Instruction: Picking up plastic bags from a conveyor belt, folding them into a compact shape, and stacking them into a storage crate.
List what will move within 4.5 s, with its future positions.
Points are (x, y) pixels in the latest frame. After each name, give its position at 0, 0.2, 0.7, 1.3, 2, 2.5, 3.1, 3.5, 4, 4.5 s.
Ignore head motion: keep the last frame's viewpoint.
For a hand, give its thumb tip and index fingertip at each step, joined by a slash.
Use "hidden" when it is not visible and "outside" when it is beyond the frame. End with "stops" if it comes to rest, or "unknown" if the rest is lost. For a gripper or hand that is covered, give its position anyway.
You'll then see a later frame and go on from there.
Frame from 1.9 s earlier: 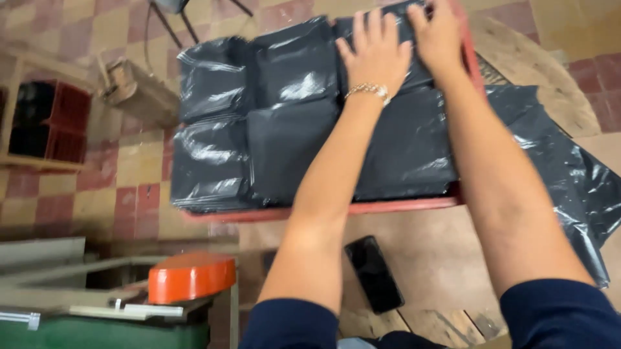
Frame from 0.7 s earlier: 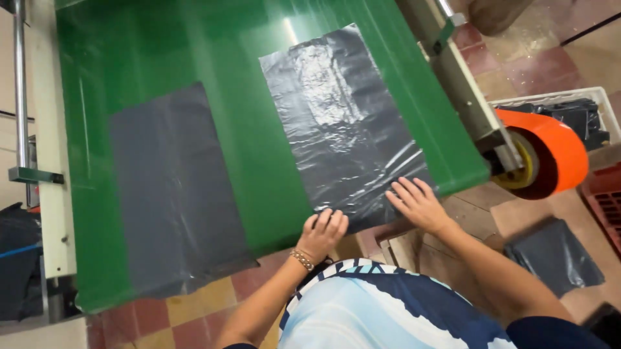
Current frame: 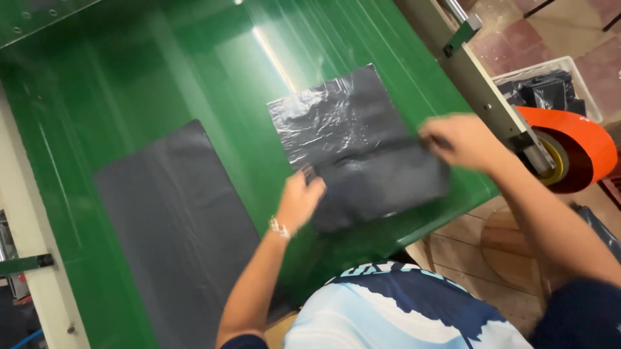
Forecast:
black plastic bag: (357, 150) (349, 141) (339, 149) (342, 159) (368, 167) (371, 168) (383, 157) (377, 160) (392, 165) (392, 165)
black plastic bag: (184, 238) (184, 238) (184, 238) (184, 238) (184, 238) (184, 238) (184, 238) (184, 238) (188, 249) (183, 191)
left hand: (320, 181)/(319, 184) (283, 125)/(284, 123) (305, 126)/(292, 122) (280, 166)/(278, 162) (350, 217)/(338, 218) (353, 161)/(339, 167) (346, 163)/(339, 164) (259, 281)/(255, 281) outside (81, 210)/(88, 209)
right hand: (428, 145)/(423, 136) (371, 86)/(366, 75) (347, 100)/(348, 83) (393, 165)/(386, 160) (353, 219)/(343, 209) (390, 176)/(381, 176) (358, 198)/(350, 168) (356, 209)/(344, 169) (274, 324)/(254, 319) (211, 146)/(211, 153)

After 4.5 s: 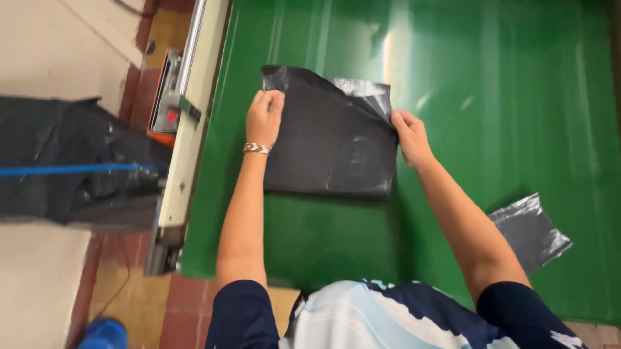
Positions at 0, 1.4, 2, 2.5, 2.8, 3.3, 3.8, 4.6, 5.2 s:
black plastic bag: (330, 134) (316, 165) (333, 179) (342, 180) (339, 177) (471, 211) (460, 203) outside outside
left hand: (280, 97)/(281, 100) (277, 159)/(263, 138) (310, 232)/(303, 228) (333, 164)/(324, 174) (345, 171)/(337, 162) (496, 209)/(484, 199) (496, 205)/(487, 192) outside outside
right hand: (395, 115)/(388, 120) (362, 189)/(359, 186) (316, 232)/(311, 215) (368, 201)/(362, 198) (365, 198)/(360, 196) (532, 252)/(565, 242) (528, 245)/(569, 237) outside outside

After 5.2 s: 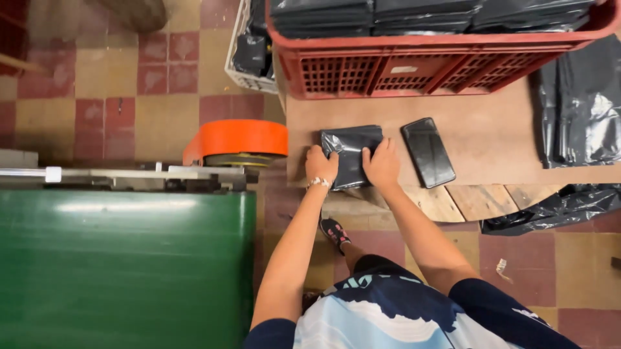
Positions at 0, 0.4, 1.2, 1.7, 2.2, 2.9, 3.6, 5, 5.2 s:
black plastic bag: (350, 155) (391, 159) outside hidden hidden hidden hidden hidden hidden
stack of folded black bags: (350, 163) (398, 153) (518, 7) hidden hidden hidden hidden hidden hidden
black smartphone: (428, 152) (428, 152) (428, 152) (428, 152) (428, 152) (423, 138) (421, 142) (409, 175) (409, 175)
left hand: (336, 154)/(324, 154) (380, 153)/(371, 148) (348, 210)/(347, 204) (341, 225)/(341, 221) (333, 255)/(335, 252) (317, 266)/(319, 258) (309, 272)/(312, 263) outside outside
right hand: (366, 148)/(384, 139) (407, 144)/(391, 144) outside unknown

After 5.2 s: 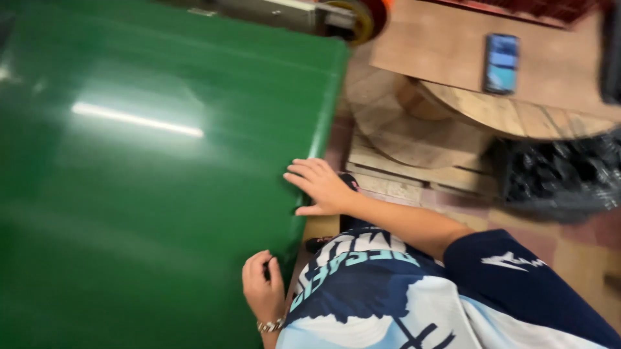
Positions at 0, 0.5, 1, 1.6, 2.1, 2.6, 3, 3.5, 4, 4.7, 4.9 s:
black plastic bag: hidden (57, 116) (57, 116) (236, 133) (219, 151) (234, 154) (221, 145) (222, 138) (231, 148) (248, 133) (250, 128)
left hand: (271, 260)/(270, 257) (294, 243)/(286, 244) (306, 206)/(279, 198) (308, 221)/(308, 219) (143, 184)/(144, 189) (181, 165)/(171, 170) (175, 218)/(193, 185) (224, 185)/(191, 186) (259, 196)/(224, 193) (218, 148)/(228, 160) (232, 145)/(225, 162)
right hand: (295, 215)/(286, 176) (296, 221)/(271, 185) (326, 180)/(287, 160) (342, 114)/(337, 115) (171, 94)/(163, 91) (188, 111)/(176, 100) (221, 101)/(217, 102) (247, 138)/(231, 130) (236, 126)/(211, 96) (262, 124)/(259, 133) (269, 115)/(267, 129)

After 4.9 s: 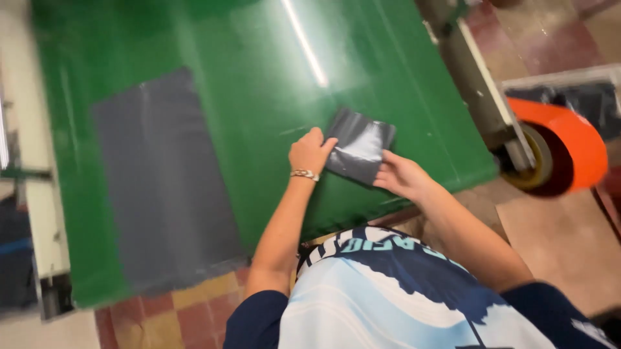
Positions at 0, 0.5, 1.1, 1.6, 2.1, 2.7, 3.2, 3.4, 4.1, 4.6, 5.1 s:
black plastic bag: (167, 182) (167, 182) (143, 171) (179, 137) (181, 135) (163, 154) (160, 165) (159, 162) (207, 173) (204, 175) (288, 169)
left hand: (336, 140)/(318, 144) (259, 262)/(232, 236) (129, 270)/(131, 263) (111, 123)/(110, 124) (111, 128)/(103, 128) (77, 143)/(132, 142) (144, 206)/(131, 193) (137, 199)/(134, 203) (177, 164)/(180, 172) (175, 171)/(169, 168) (256, 163)/(250, 151)
right hand: (381, 152)/(369, 157) (279, 247)/(250, 243) (213, 218)/(210, 215) (182, 81)/(188, 81) (196, 85)/(197, 74) (176, 115)/(171, 112) (204, 172)/(198, 169) (195, 183)/(181, 171) (220, 179)/(218, 178) (215, 179)/(217, 180) (313, 177)/(330, 154)

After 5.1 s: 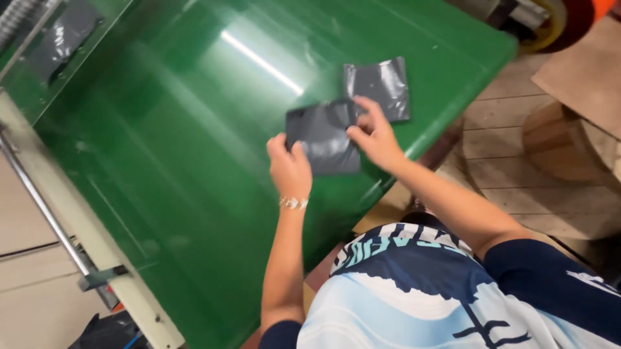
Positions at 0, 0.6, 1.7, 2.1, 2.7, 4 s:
black plastic bag: (323, 138) (369, 90) (601, 84) (613, 87) hidden hidden
left hand: (294, 143)/(283, 136) (347, 93)/(335, 89) (445, 132)/(443, 127) (474, 140)/(472, 137) (425, 219)/(423, 221) outside
right hand: (349, 131)/(354, 100) (388, 81)/(393, 55) outside outside (466, 93)/(470, 69) outside

